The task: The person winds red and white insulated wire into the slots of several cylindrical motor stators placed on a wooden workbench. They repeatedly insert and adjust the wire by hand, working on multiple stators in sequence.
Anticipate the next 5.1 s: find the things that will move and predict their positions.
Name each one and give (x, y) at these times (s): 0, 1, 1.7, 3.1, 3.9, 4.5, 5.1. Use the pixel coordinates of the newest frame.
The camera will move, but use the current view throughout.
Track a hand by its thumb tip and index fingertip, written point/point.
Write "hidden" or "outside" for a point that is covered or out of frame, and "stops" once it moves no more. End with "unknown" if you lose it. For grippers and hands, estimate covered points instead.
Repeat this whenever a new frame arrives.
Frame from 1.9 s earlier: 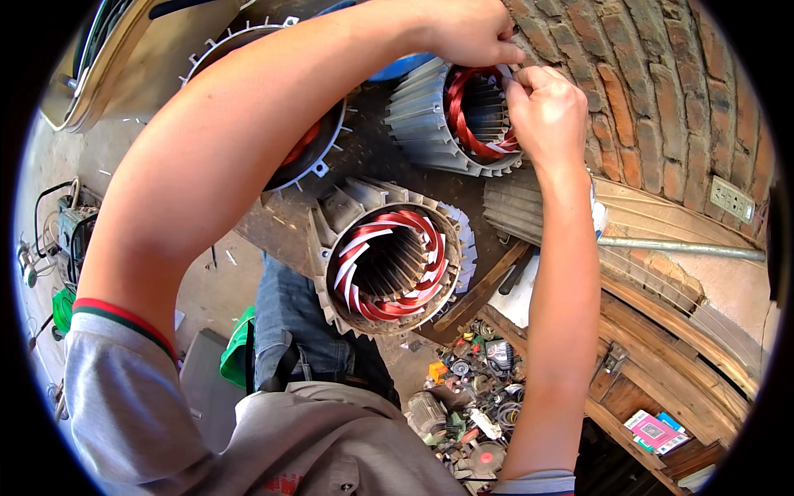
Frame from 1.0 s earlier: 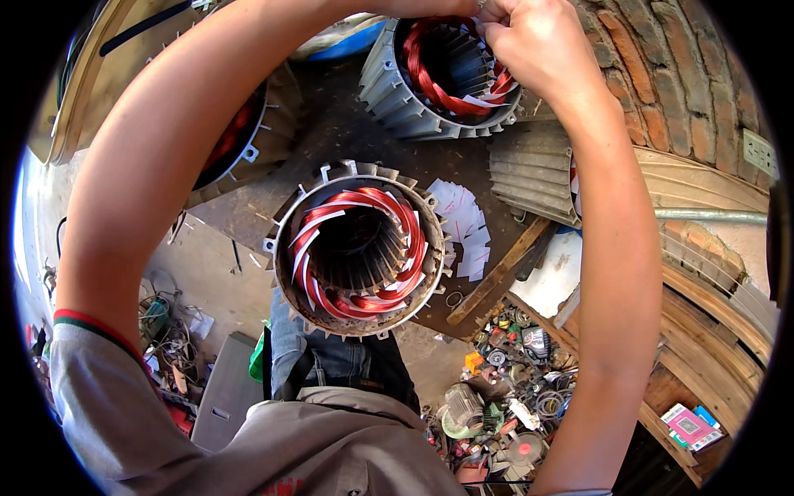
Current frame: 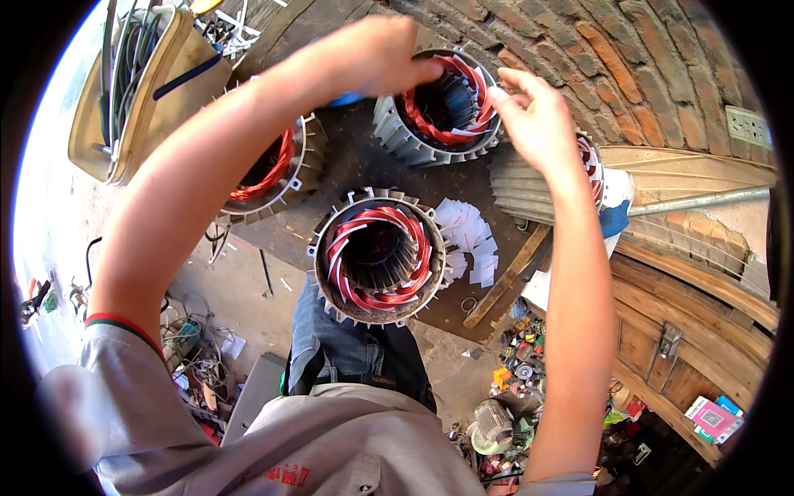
finned motor stator with red windings: (439, 109) (428, 125) (423, 126) (438, 130) (442, 145) (437, 148) (432, 130)
small white insulation paper: hidden hidden hidden (489, 193) (471, 129) (474, 118) (469, 91)
left hand: (427, 67)/(406, 38) (460, 87)/(465, 85) (452, 90)/(462, 87) (437, 99)/(444, 82) (449, 109)/(451, 96) (450, 108)/(450, 96) (460, 73)/(464, 71)
right hand: (490, 88)/(500, 69) (464, 120)/(479, 120) (473, 121)/(479, 120) (494, 197)/(500, 193) (465, 140)/(469, 154) (476, 118)/(482, 125) (478, 100)/(479, 95)

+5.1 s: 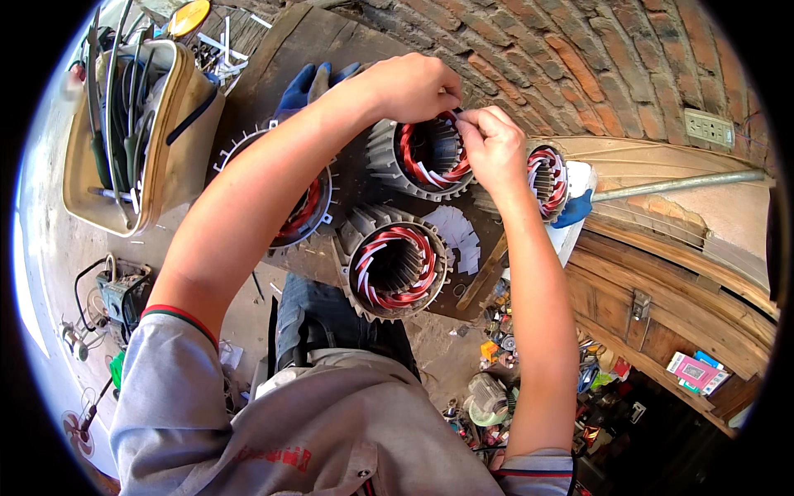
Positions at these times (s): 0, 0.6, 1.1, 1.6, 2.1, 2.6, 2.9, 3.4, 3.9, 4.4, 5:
finned motor stator with red windings: (424, 151) (427, 146) (430, 145) (420, 140) (422, 140) (434, 150) (438, 158) (442, 163) (439, 169) (434, 161) (433, 150)
small white insulation paper: hidden hidden hidden (430, 214) (438, 214) (493, 206) (472, 169) (475, 151) (475, 141) (465, 121) (463, 111)
left hand: (449, 102)/(450, 97) (435, 99)/(428, 95) (446, 98)/(435, 88) (411, 135)/(389, 82) (404, 123)/(412, 88) (438, 131)/(453, 96) (439, 132)/(455, 103) (441, 135)/(459, 107) (442, 135)/(460, 108) (442, 125)/(464, 100) (450, 107)/(442, 101)
right hand: (463, 123)/(464, 118) (466, 108)/(467, 103) (469, 110)/(474, 106) (422, 225)/(444, 210) (437, 223)/(444, 221) (496, 199)/(499, 197) (483, 152)/(489, 161) (469, 155)/(476, 167) (470, 146)/(475, 151) (467, 127)/(471, 122) (469, 110)/(472, 103)

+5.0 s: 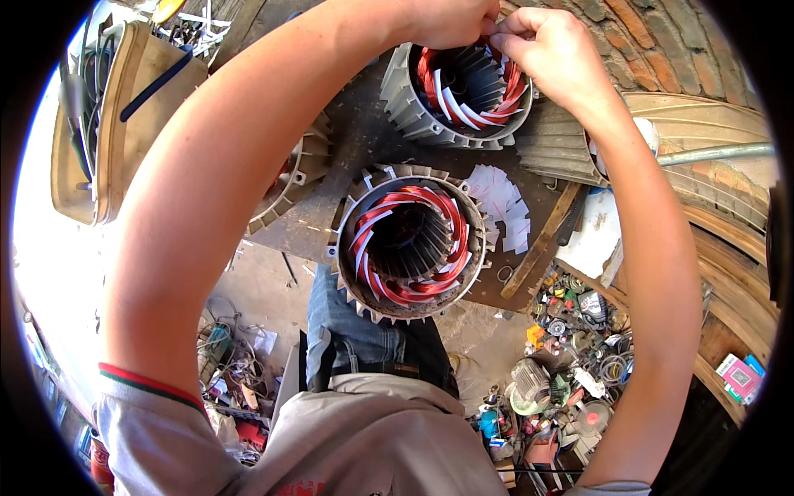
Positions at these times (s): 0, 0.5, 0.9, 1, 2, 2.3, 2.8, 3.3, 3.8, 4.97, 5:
finned motor stator with red windings: (459, 92) (460, 88) (459, 87) (461, 88) (461, 87) (452, 89) (459, 103) (460, 103) (459, 111) (454, 88) (453, 87)
small white insulation paper: hidden hidden hidden hidden (482, 183) (512, 192) (501, 91) (504, 85) (501, 62) (488, 33) (487, 33)
left hand: (472, 32)/(462, 30) (475, 25)/(466, 19) (473, 25)/(468, 21) (466, 24)/(459, 22) (428, 61)/(417, 26) (433, 53)/(434, 25) (443, 64)/(445, 40) (452, 67)/(453, 41) (452, 65)/(451, 42) (463, 22)/(456, 22) (464, 23)/(458, 23)
right hand: (498, 37)/(501, 31) (511, 40)/(514, 42) (518, 49)/(522, 44) (511, 48)/(512, 42) (473, 188)/(484, 198) (508, 191)/(513, 200) (496, 92)/(506, 114) (496, 87)/(503, 106) (500, 67)/(510, 74) (504, 33)/(498, 31) (507, 32)/(500, 30)

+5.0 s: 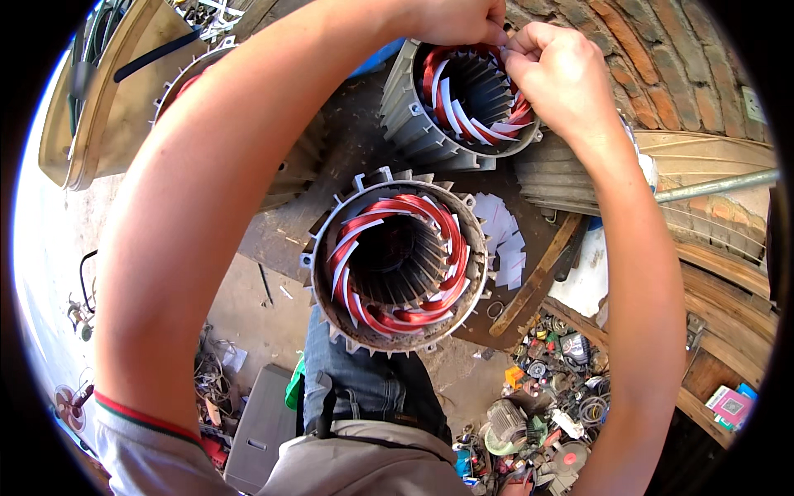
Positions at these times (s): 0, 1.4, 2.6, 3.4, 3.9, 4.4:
finned motor stator with red windings: (462, 104) (466, 110) (456, 109) (458, 111) (450, 126) (448, 122)
small white insulation paper: hidden hidden (448, 223) (519, 125) (492, 100) (500, 101)
left hand: (481, 37)/(475, 38) (488, 47)/(476, 41) (422, 84)/(424, 39) (449, 88)/(483, 43) (453, 89)/(481, 56) (452, 85)/(480, 54)
right hand: (523, 52)/(515, 50) (510, 57)/(504, 48) (451, 231)/(461, 224) (514, 125)/(526, 140) (489, 107)/(500, 121) (494, 106)/(504, 120)

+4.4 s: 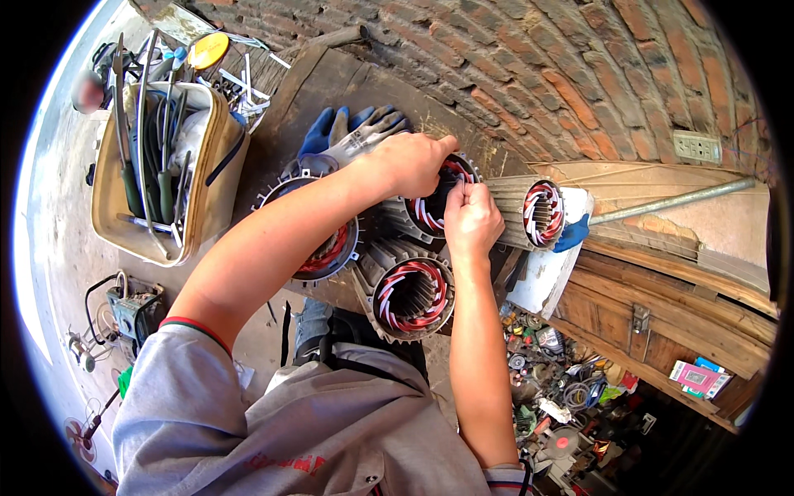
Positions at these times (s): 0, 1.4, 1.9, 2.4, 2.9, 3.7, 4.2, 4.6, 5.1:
finned motor stator with red windings: (429, 201) (431, 202) (429, 196) (436, 188) (433, 183) (430, 188) (426, 195) (424, 200) (432, 196)
small white insulation paper: (463, 180) (462, 165) (462, 155) (458, 149) (455, 154) (452, 158) (454, 155) hidden hidden
left hand: (432, 177)/(450, 147) (434, 176)/(452, 145) (459, 151)/(451, 148) (442, 149)/(437, 142) (447, 148)/(441, 140) (433, 147)/(427, 141) (447, 150)/(436, 140) stops
right hand: (459, 184)/(465, 194) (462, 171)/(468, 174) (459, 161)/(463, 160) (466, 149)/(472, 146) (464, 150)/(466, 142) (459, 155)/(461, 147) (456, 157)/(463, 146) (451, 159)/(460, 150) (459, 158)/(456, 149)

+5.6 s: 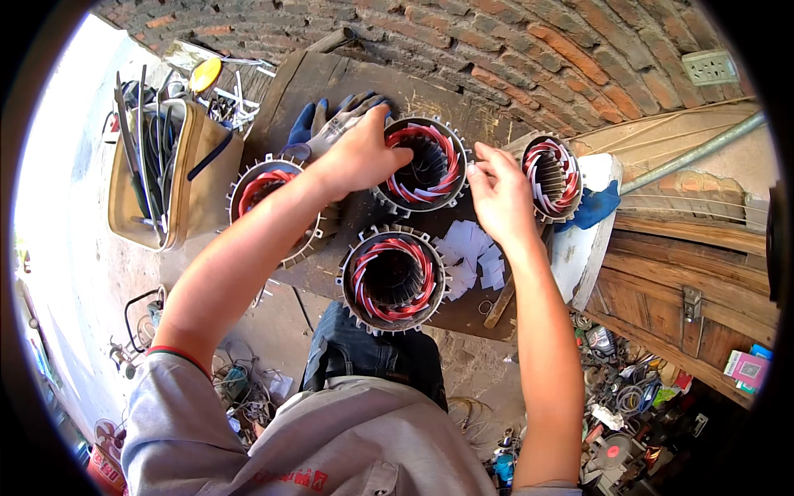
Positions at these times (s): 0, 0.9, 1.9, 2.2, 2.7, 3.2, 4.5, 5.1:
finned motor stator with red windings: (422, 165) (416, 168) (424, 179) (431, 187) (437, 188) (435, 188) (424, 171) (424, 167)
small white insulation paper: hidden (439, 249) (481, 165) (464, 162) (466, 171) (465, 163) (447, 123) (446, 127)
left hand: (404, 149)/(381, 105) (415, 144)/(426, 113) (420, 153)/(434, 129) (424, 155)/(435, 131) (433, 164)/(439, 133) (429, 161)/(439, 134) (436, 116)/(437, 111) (432, 122)/(427, 119)
right hand: (470, 168)/(478, 145) (439, 259)/(451, 249) (479, 170)/(484, 173) (460, 167)/(467, 175) (459, 170)/(467, 186) (460, 165)/(465, 175) (453, 126)/(452, 121) (454, 122)/(451, 113)

